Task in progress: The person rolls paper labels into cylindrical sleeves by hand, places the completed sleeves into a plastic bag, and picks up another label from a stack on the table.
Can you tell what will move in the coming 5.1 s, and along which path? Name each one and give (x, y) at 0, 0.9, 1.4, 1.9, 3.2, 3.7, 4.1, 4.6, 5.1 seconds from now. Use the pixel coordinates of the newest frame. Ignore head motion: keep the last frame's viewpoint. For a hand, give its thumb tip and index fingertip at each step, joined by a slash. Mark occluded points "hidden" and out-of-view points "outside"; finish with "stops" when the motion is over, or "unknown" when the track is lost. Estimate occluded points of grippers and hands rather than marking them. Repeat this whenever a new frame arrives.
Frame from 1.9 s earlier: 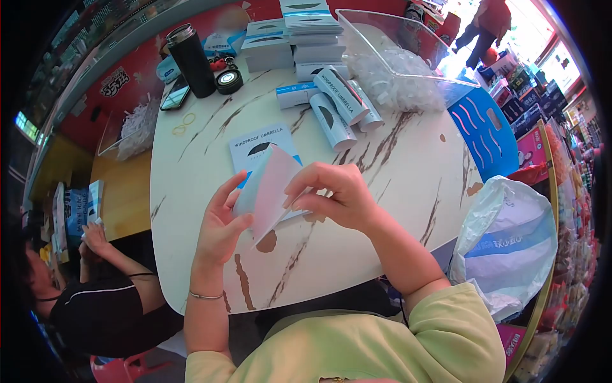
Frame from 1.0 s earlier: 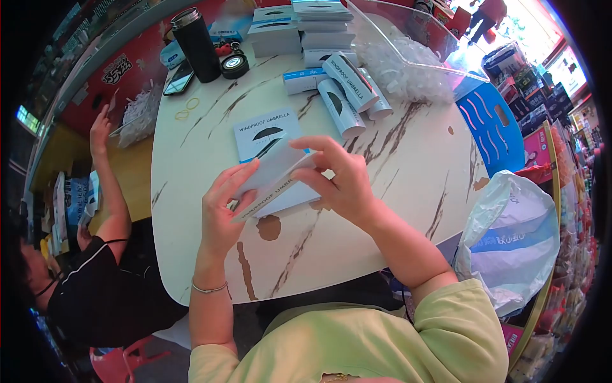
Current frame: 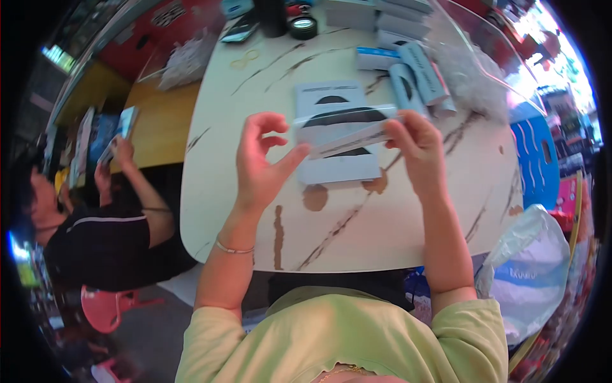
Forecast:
left hand: (307, 150)/(287, 122) (307, 153)/(313, 149) (311, 155)/(316, 155) (310, 152)/(321, 146) (316, 154)/(318, 168) (316, 154)/(316, 171) (316, 156)/(320, 165) (310, 146)/(317, 151) (310, 145)/(317, 151)
right hand: (387, 122)/(383, 120) (383, 121)/(386, 104) (383, 120)/(382, 112) (386, 119)/(386, 112) (391, 121)/(393, 108) (391, 122)/(395, 108) (390, 123)/(395, 109) (389, 125)/(390, 113) (389, 125)/(390, 116)

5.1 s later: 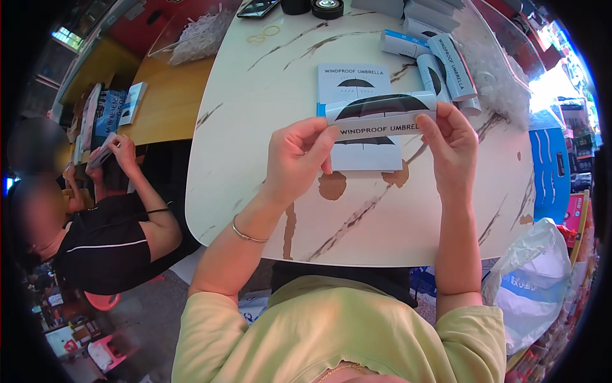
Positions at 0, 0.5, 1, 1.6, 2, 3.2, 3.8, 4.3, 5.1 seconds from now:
umbrella-print paper label sleeve: (381, 115) (381, 117) (379, 116) (377, 117) (376, 118) (376, 126) (370, 122) (374, 110) (475, 73)
umbrella-print paper label sleeve: (356, 95) (356, 95) (356, 95) (356, 95) (356, 95) (356, 95) (356, 95) (356, 95) (359, 116)
left hand: (334, 130)/(340, 137) (333, 131)/(340, 135) (331, 131)/(337, 135) (328, 131)/(336, 134) (329, 132)/(337, 135) (352, 150)/(349, 144) (346, 131)/(355, 126) (318, 114)/(329, 118) (356, 175)/(359, 152)
right hand: (420, 118)/(422, 109) (421, 118)/(421, 112) (419, 119)/(423, 120) (416, 120)/(418, 110) (413, 121)/(419, 114) (376, 133)/(407, 115) (402, 119)/(404, 115) (426, 112)/(419, 109) (492, 101)/(500, 94)

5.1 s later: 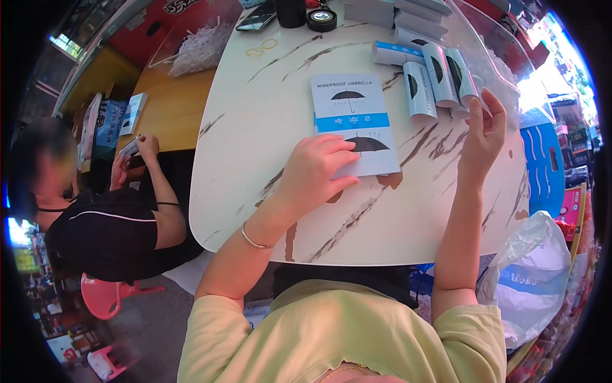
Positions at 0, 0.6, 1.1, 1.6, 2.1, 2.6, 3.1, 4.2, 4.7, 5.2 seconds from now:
umbrella-print paper label sleeve: (353, 123) (340, 119) (358, 94) (359, 101) (354, 98) (358, 103) (361, 101) (351, 103) (353, 47) (383, 103)
left hand: (352, 178)/(354, 156) (254, 107)/(279, 104) (337, 141)/(350, 134) (345, 157)/(359, 143) (340, 142)/(349, 145) (342, 148)/(353, 155) (343, 149)/(356, 155) (326, 137)/(341, 139) (320, 88)/(333, 87) (324, 119)/(351, 103)
right hand: (477, 101)/(485, 94) (409, 129)/(416, 104) (409, 116)/(411, 113) (419, 109)/(414, 105) (384, 141)/(391, 124) (350, 175)/(352, 171) (350, 176)/(354, 172) (402, 136)/(404, 136) (522, 44)/(530, 37) (402, 151)/(401, 136)

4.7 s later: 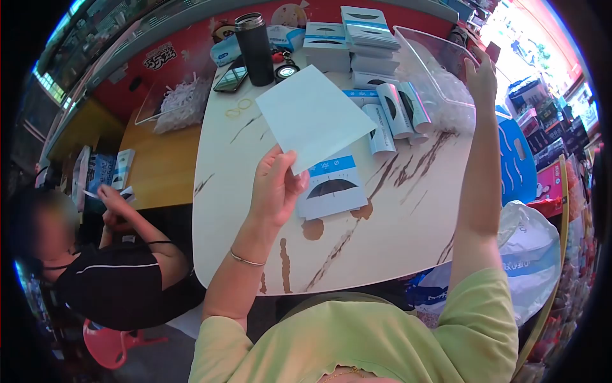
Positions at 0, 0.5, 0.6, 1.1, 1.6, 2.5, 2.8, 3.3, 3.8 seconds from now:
umbrella-print paper label sleeve: (314, 117) (340, 158) (334, 172) (340, 174) (338, 173) (344, 161) stops
left hand: (293, 151)/(302, 148) (299, 175)/(318, 157) (296, 164)/(313, 145) (308, 184)/(303, 173) (320, 186)/(325, 153) (319, 181)/(305, 158) (320, 177)/(319, 168) (320, 180)/(331, 173) (322, 179)/(334, 170)
right hand: (465, 60)/(472, 49) (363, 189)/(359, 178) (361, 199)/(359, 187) (361, 187)/(367, 174) (358, 183)/(370, 161) (371, 153)/(372, 145) (374, 152)/(376, 141) (374, 155)/(378, 144) (374, 157)/(377, 145)

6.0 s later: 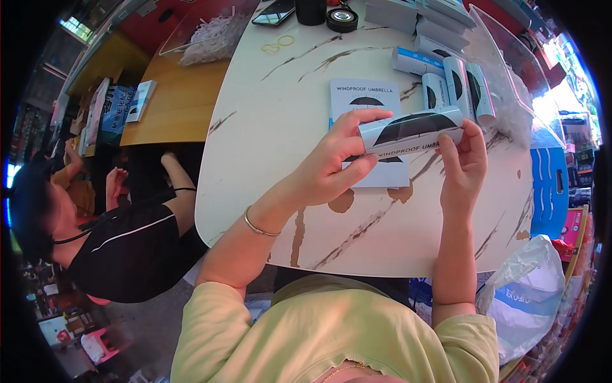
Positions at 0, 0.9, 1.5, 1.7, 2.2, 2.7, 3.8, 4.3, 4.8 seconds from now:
umbrella-print paper label sleeve: (411, 132) (411, 133) (408, 132) (408, 132) (405, 134) (402, 135) (400, 135) (457, 153) (471, 175)
left hand: (372, 161)/(370, 169) (370, 157)/(386, 156) (366, 148)/(388, 148) (367, 146)/(387, 148) (367, 144)/(389, 140) (363, 142)/(385, 140) (365, 144)/(377, 148) (394, 164)/(396, 166) (445, 134)/(476, 98)
right hand: (442, 137)/(452, 121) (442, 139)/(453, 121) (439, 139)/(448, 122) (439, 139)/(447, 123) (436, 138)/(443, 125) (433, 139)/(439, 129) (415, 141)/(434, 125) (505, 129)/(492, 127) (484, 133)/(500, 117)

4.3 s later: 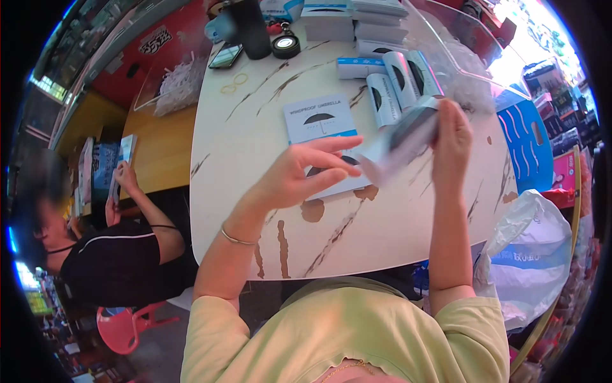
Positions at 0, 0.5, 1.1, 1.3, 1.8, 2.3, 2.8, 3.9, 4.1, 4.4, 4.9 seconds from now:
umbrella-print paper label sleeve: (424, 75) (424, 75) (416, 79) (418, 76) (537, 127) hidden hidden hidden hidden hidden hidden
umbrella-print paper label sleeve: (402, 141) (433, 156) (429, 141) (432, 136) (512, 226) (536, 284) hidden hidden hidden hidden hidden
rolled label sleeve with blue stripe: (361, 67) (361, 67) (361, 67) (361, 67) (361, 67) (361, 67) (361, 67) (377, 41) (411, 46) (577, 211) hidden
rolled umbrella-print label sleeve: (382, 100) (374, 82) (368, 95) (372, 101) (375, 104) hidden hidden hidden hidden hidden hidden
rolled umbrella-print label sleeve: (402, 80) (399, 73) (399, 94) (402, 107) (418, 112) (560, 266) hidden hidden hidden hidden hidden
rolled umbrella-print label sleeve: hidden (423, 104) (417, 96) (414, 95) (517, 126) hidden hidden hidden hidden hidden hidden
rolled umbrella-print label sleeve: (380, 49) (380, 49) (380, 49) (380, 49) (380, 49) (380, 49) (380, 49) (391, 58) (418, 79) (554, 230) hidden
left hand: (338, 168)/(343, 169) (397, 126)/(419, 83) (388, 124)/(421, 121) (387, 132)/(418, 134) (382, 134)/(391, 119) (540, 260)/(541, 248) (451, 127)/(449, 111) (382, 45)/(374, 48) (422, 57)/(416, 48) (557, 231)/(571, 197) (559, 324)/(583, 208)
right hand: (442, 103)/(430, 106) (436, 113)/(449, 93) (440, 101)/(436, 93) (434, 100)/(428, 96) (543, 165)/(534, 161) (558, 268)/(560, 263) (542, 267)/(546, 253) (551, 282)/(559, 264) (553, 280)/(561, 263) (562, 291)/(569, 278) (487, 244)/(493, 236)

